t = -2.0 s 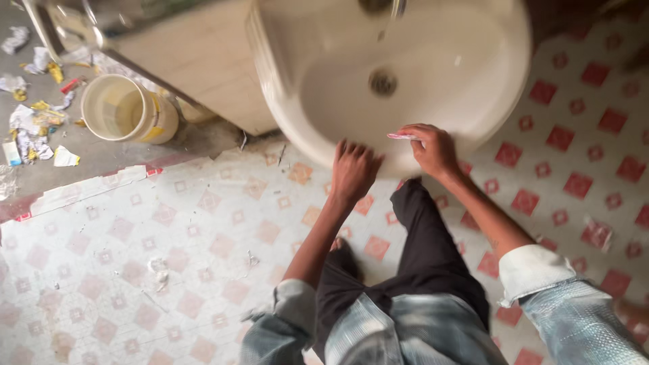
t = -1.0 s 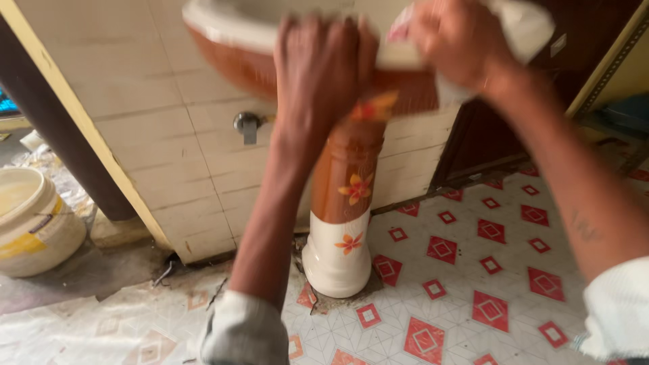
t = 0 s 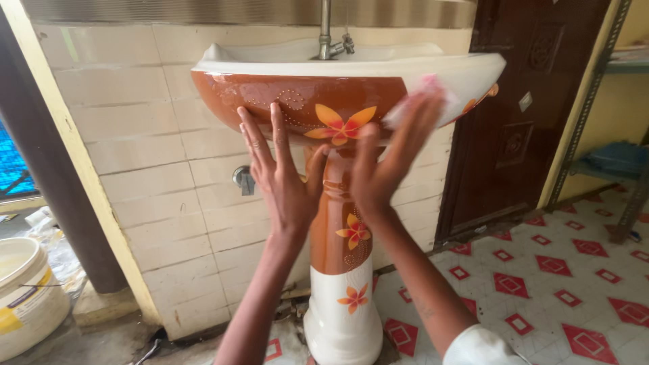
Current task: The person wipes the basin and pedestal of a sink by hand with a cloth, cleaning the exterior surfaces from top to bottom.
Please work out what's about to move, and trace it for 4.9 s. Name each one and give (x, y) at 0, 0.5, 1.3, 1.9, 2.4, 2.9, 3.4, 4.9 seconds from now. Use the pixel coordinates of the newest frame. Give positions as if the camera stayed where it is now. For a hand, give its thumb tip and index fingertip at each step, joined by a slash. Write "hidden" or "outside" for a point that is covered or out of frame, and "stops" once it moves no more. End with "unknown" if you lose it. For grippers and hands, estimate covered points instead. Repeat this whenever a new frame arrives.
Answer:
pink and white cloth: (424, 96) (389, 104) (440, 101) (437, 121) (421, 111) (379, 108) (386, 109) (362, 127)
left hand: (326, 145)/(272, 105) (281, 108)/(238, 80) (328, 146)/(264, 118) (348, 139)/(271, 119) (351, 140)/(282, 120) (356, 149)/(314, 126) (330, 149)/(301, 126) (334, 151)/(296, 130)
right hand: (368, 126)/(412, 98) (347, 135)/(379, 106) (386, 135)/(445, 104) (393, 142)/(445, 117) (385, 129)/(432, 102) (356, 148)/(372, 109) (359, 146)/(369, 110) (353, 152)/(362, 121)

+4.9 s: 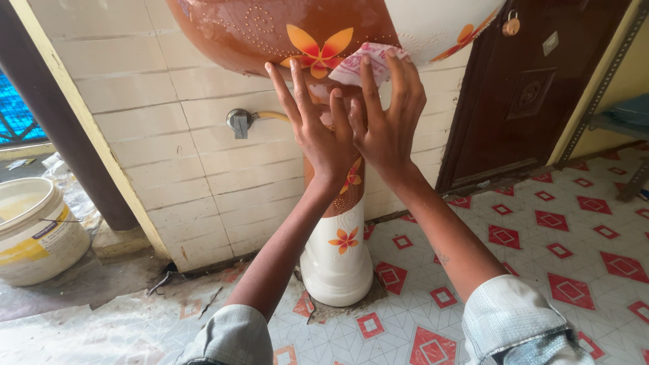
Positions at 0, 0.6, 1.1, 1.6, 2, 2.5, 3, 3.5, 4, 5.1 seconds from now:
pink and white cloth: (367, 64) (369, 103) (400, 90) (331, 94) (325, 95) (325, 97) (373, 97) (350, 103) (336, 103) (366, 104)
left hand: (335, 89)/(294, 62) (334, 98)/(299, 66) (339, 122)/(317, 108) (301, 101)/(322, 108) (312, 100)/(316, 95) (319, 100)/(329, 101) (333, 97)/(349, 110) (315, 108)/(335, 119) (316, 119)/(332, 128) (314, 125)/(327, 137)
right hand: (357, 93)/(367, 55) (381, 117)/(371, 95) (390, 99)/(406, 87) (330, 97)/(341, 91) (347, 92)/(338, 92) (333, 100)/(333, 105) (383, 99)/(383, 95) (359, 110)/(362, 102) (348, 105)/(349, 101) (356, 108)/(376, 91)

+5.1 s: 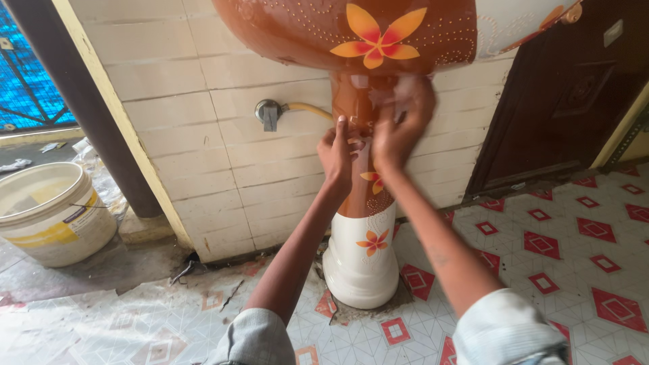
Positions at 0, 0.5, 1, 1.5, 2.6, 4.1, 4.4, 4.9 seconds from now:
pink and white cloth: (404, 93) (369, 104) (354, 103) (341, 102) (310, 76) (409, 95) (398, 121) hidden
left hand: (341, 116)/(354, 129) (335, 124)/(337, 126) (329, 140)/(316, 124) (345, 167)/(321, 138) (350, 191)/(354, 159) (367, 189)/(364, 161) (350, 157)/(335, 126) (370, 149)/(320, 107)
right hand: (392, 98)/(416, 79) (357, 141)/(355, 115) (317, 103)/(312, 72) (344, 154)/(325, 116) (315, 125)/(315, 91) (395, 91)/(415, 66) (387, 120)/(403, 95) (410, 85)/(382, 85)

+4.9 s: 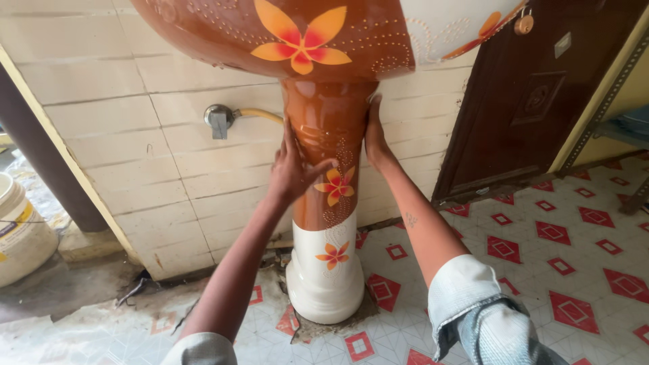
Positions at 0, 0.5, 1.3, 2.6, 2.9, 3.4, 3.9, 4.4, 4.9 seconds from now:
pink and white cloth: hidden hidden (323, 128) (293, 146) (303, 213) (311, 249) (316, 237) (327, 230) (326, 230)
left hand: (334, 166)/(283, 119) (333, 163)/(281, 123) (319, 172)/(284, 124) (284, 239)/(288, 192) (274, 241)/(283, 202) (300, 213)/(297, 192) (300, 212)/(280, 167) (277, 193)/(293, 164) (302, 177)/(298, 149)
right hand: (378, 98)/(352, 95) (383, 85)/(375, 74) (296, 165)/(307, 132) (299, 183)/(293, 158) (310, 241)/(299, 218) (317, 262)/(301, 250) (323, 243)/(306, 236) (326, 226)/(318, 223) (322, 230)/(319, 228)

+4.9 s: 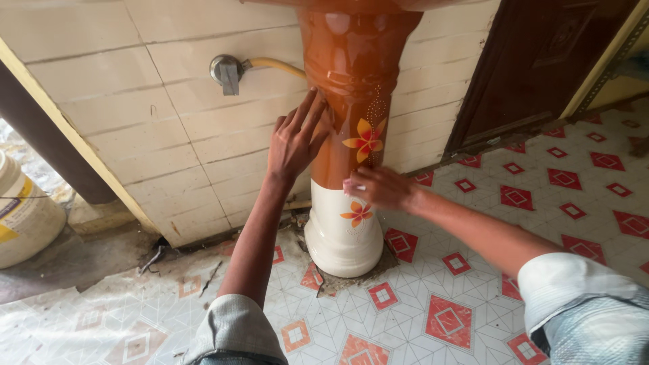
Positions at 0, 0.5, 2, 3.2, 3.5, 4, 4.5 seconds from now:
pink and white cloth: (355, 186) (354, 191) (386, 113) (375, 179) (376, 176) (378, 171) (379, 166)
left hand: (327, 130)/(322, 97) (333, 127)/(315, 89) (349, 138)/(312, 90) (352, 132)/(309, 95) (354, 134)/(311, 95) (355, 136)/(311, 96) (352, 131)/(307, 92)
right hand: (351, 186)/(347, 185) (351, 198)/(349, 193) (390, 96)/(390, 94) (381, 133)/(371, 137) (432, 50)/(393, 48) (402, 66)/(373, 60) (388, 146)/(373, 137)

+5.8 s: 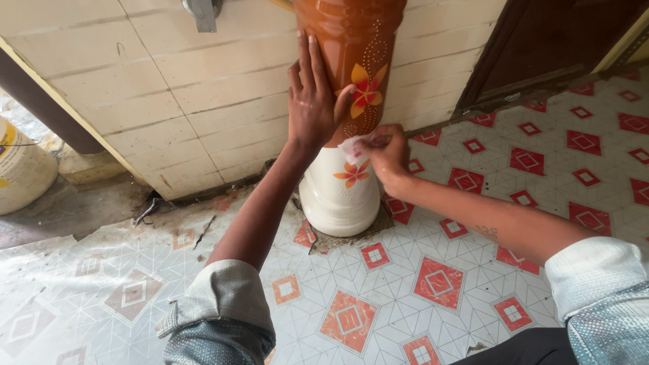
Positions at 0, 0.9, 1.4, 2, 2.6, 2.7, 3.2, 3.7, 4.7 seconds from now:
pink and white cloth: (356, 149) (350, 124) (276, 77) (322, 168) (333, 199) (332, 199) (324, 196) (307, 184) (299, 197)
left hand: (358, 85)/(309, 39) (309, 120)/(284, 59) (297, 146)/(280, 95) (324, 209)/(298, 168) (342, 234)/(318, 202) (340, 237)/(318, 205) (330, 231)/(309, 206) (307, 219)/(302, 206) (288, 214)/(282, 205)
right hand: (359, 146)/(377, 133) (355, 119)/(363, 111) (281, 87)/(279, 80) (330, 184)/(314, 173) (347, 209)/(322, 204) (343, 216)/(320, 205) (326, 221)/(313, 203) (312, 208)/(306, 190) (308, 219)/(300, 194)

